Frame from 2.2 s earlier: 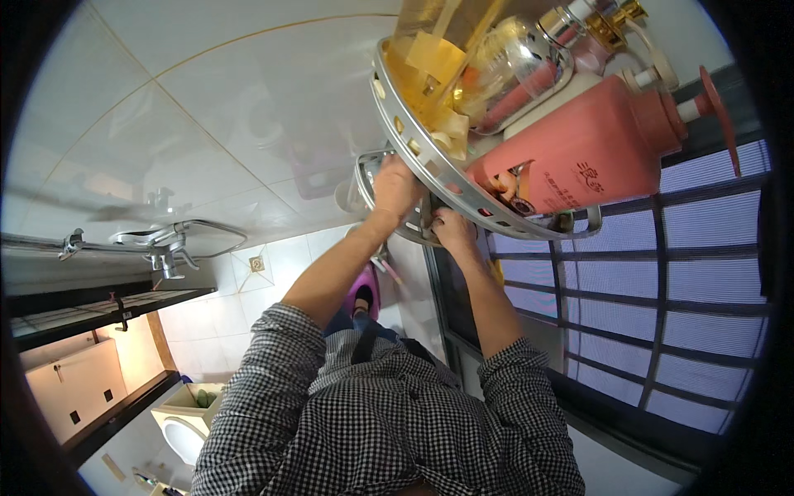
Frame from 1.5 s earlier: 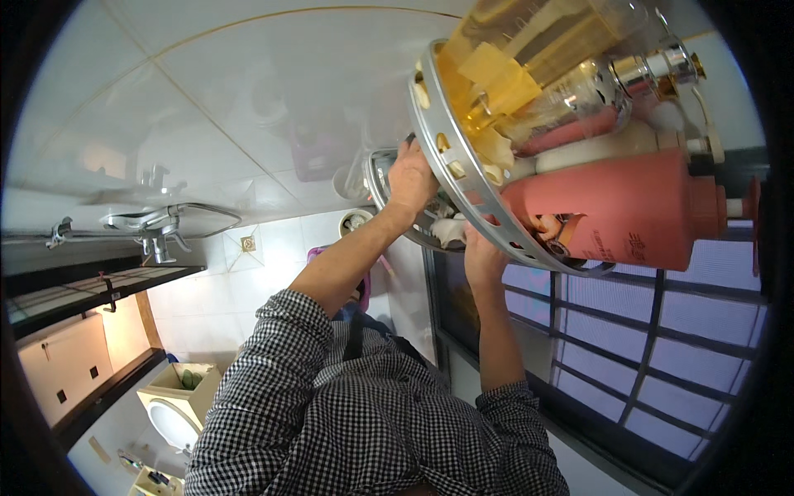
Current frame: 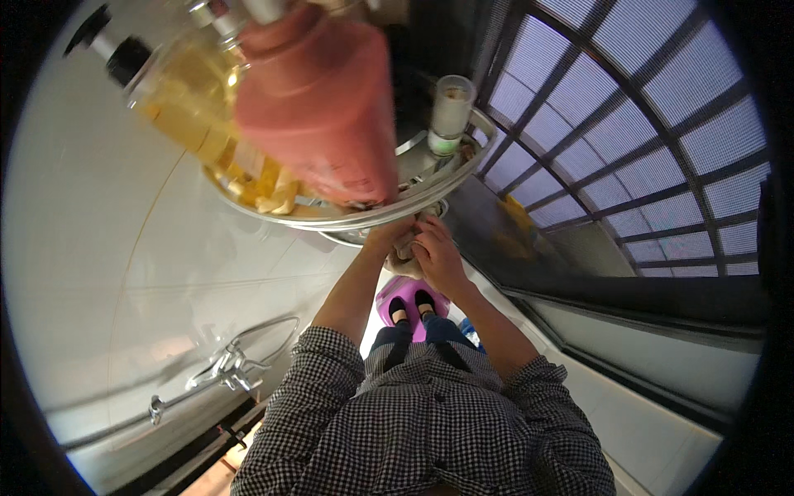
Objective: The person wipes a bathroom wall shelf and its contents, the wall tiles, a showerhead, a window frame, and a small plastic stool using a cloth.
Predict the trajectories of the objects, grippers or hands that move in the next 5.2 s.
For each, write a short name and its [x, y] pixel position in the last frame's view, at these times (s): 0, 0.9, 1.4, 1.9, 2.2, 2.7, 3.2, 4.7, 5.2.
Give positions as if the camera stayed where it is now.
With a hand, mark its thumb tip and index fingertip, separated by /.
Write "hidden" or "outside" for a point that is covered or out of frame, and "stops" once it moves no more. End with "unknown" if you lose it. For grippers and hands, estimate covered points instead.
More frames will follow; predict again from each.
beige cleaning cloth: [403, 254] [349, 235] [315, 220] [389, 237] [336, 223] [414, 233] [336, 220] [350, 221] [312, 197]
left hand: [410, 219]/[411, 210] [349, 239]/[336, 242] [318, 227]/[320, 225] [402, 242]/[381, 238] [341, 234]/[322, 232] [423, 237]/[412, 235] [339, 229]/[331, 228] [318, 221]/[334, 210] [317, 210]/[308, 199]
right hand: [415, 246]/[418, 239] [370, 219]/[354, 206] [324, 211]/[325, 200] [388, 225]/[395, 224] [349, 204]/[350, 204] [399, 222]/[402, 221] [367, 222]/[359, 218] [356, 199]/[350, 178] [333, 190]/[328, 193]

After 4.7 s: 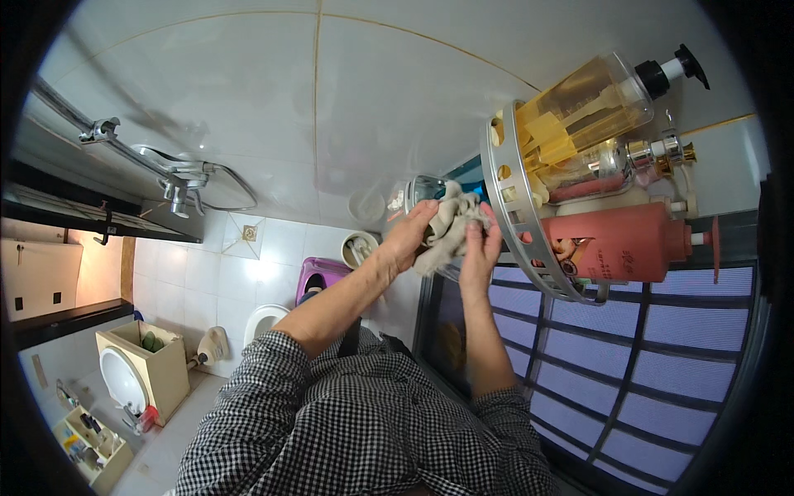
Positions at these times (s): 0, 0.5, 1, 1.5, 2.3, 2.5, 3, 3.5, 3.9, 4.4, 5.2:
beige cleaning cloth: [449, 226] [433, 174] [398, 89] outside hidden hidden hidden hidden outside [450, 84] [360, 195]
large coral-pink pump bottle: [614, 243] [614, 243] [614, 243] [614, 243] [614, 243] [614, 243] [614, 243] [614, 243] [614, 243] [633, 249] [535, 368]
left hand: [434, 199]/[447, 206] [435, 189]/[440, 176] [394, 110]/[399, 91] outside unknown
right hand: [475, 223]/[482, 206] [444, 189]/[433, 183] [404, 115]/[423, 96] outside unknown

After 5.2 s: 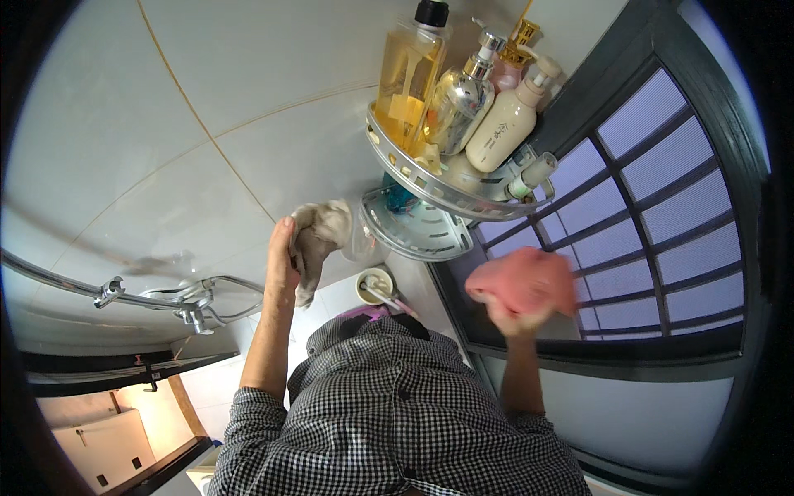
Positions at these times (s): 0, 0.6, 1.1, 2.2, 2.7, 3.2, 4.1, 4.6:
beige cleaning cloth: [318, 238] [373, 150] [386, 159] [407, 264] [396, 259] [485, 259] [447, 195] [371, 230]
large coral-pink pump bottle: [521, 283] [459, 227] [458, 225] [466, 220] [452, 219] stops
clear yellow bottle with black pump: [408, 84] [414, 61] [383, 57] [414, 226] stops
left hand: [287, 221]/[299, 213] [444, 76]/[379, 37] [409, 73]/[355, 42] [421, 230]/[396, 205] [381, 219]/[377, 217] [457, 189]/[446, 164] [419, 189]/[430, 173] [353, 216]/[388, 212]
right hand: [486, 288]/[528, 257] [443, 227]/[472, 209] [439, 223]/[468, 213] [441, 229]/[461, 210] [425, 266]/[440, 235] [498, 260]/[538, 235] [441, 206]/[461, 189] [375, 262]/[383, 217]

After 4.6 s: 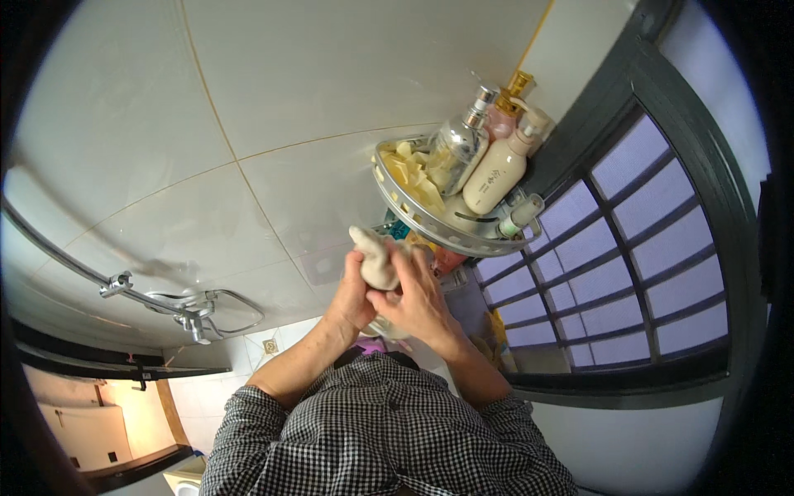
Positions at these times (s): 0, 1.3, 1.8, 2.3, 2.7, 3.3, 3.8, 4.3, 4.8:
beige cleaning cloth: [376, 259] [255, 204] [128, 199] [95, 93] hidden [31, 133] hidden hidden hidden
left hand: [361, 245]/[393, 245] [272, 212]/[260, 201] [143, 188]/[120, 205] [159, 52]/[119, 40] unknown
right hand: [378, 288]/[388, 248] [279, 232]/[269, 196] [171, 161]/[144, 149] [182, 82]/[191, 30] outside unknown

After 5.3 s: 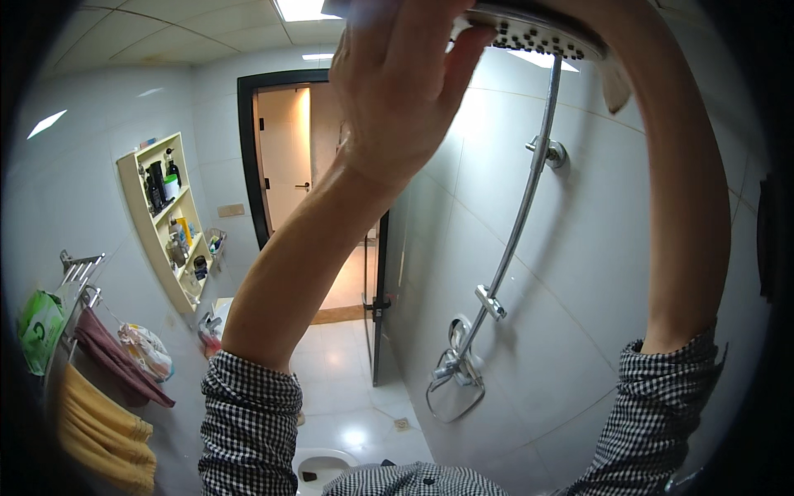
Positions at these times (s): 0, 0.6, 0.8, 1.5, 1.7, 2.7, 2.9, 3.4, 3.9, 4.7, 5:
beige cleaning cloth: [615, 87] [505, 13] [626, 47] [649, 91] [688, 119] [664, 264] [656, 204] [555, 323] [534, 211] [533, 258] [561, 300]
round rain showerhead: [509, 27] [622, 68] [664, 90] [698, 129] [717, 155] [730, 149] stops
left hand: [488, 24]/outside [595, 66]/[550, 15] [633, 83]/[591, 41] [678, 140]/[655, 74] [703, 164]/[698, 68] [637, 257]/[633, 244] [636, 216]/[639, 201] [527, 331]/[528, 321] [521, 238]/[522, 223] [514, 279]/[522, 269] [542, 297]/[552, 291]
right hand: outside outside [689, 61]/[662, 30] [675, 99]/[667, 73] [703, 89]/[693, 68] [672, 271]/[672, 268] [671, 211]/[667, 202] [553, 320]/[552, 312] [540, 234]/[536, 210] [555, 267]/[553, 256] [579, 303]/[578, 289]

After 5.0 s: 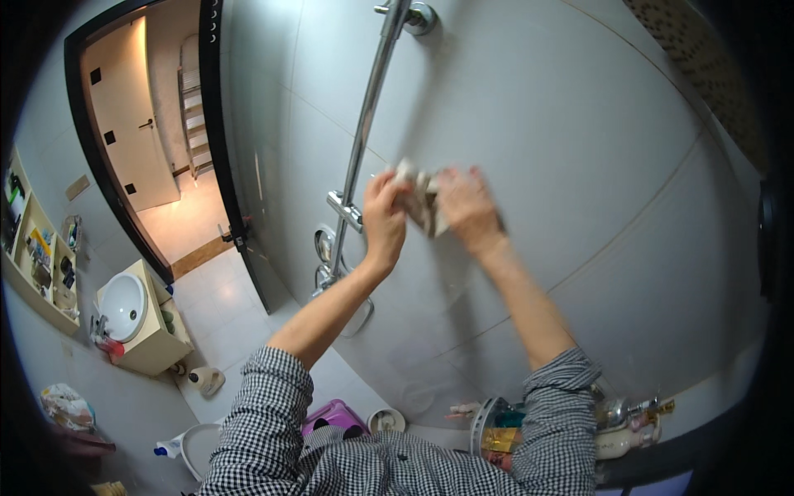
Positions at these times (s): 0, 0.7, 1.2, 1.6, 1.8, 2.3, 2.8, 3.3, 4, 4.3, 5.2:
beige cleaning cloth: [423, 198] [446, 284] [551, 270] [422, 394] [418, 402] [430, 450] outside outside hidden hidden hidden
left hand: [396, 198]/[408, 189] [432, 300]/[442, 290] [523, 285]/[532, 280] [423, 382]/[421, 370] [432, 393]/[422, 380] [437, 450]/[446, 440] outside outside unknown
right hand: [448, 201]/[443, 184] [463, 310]/[465, 297] [531, 311]/[552, 295] [430, 397]/[432, 384] [424, 406]/[433, 395] [428, 465]/[432, 462] outside outside unknown

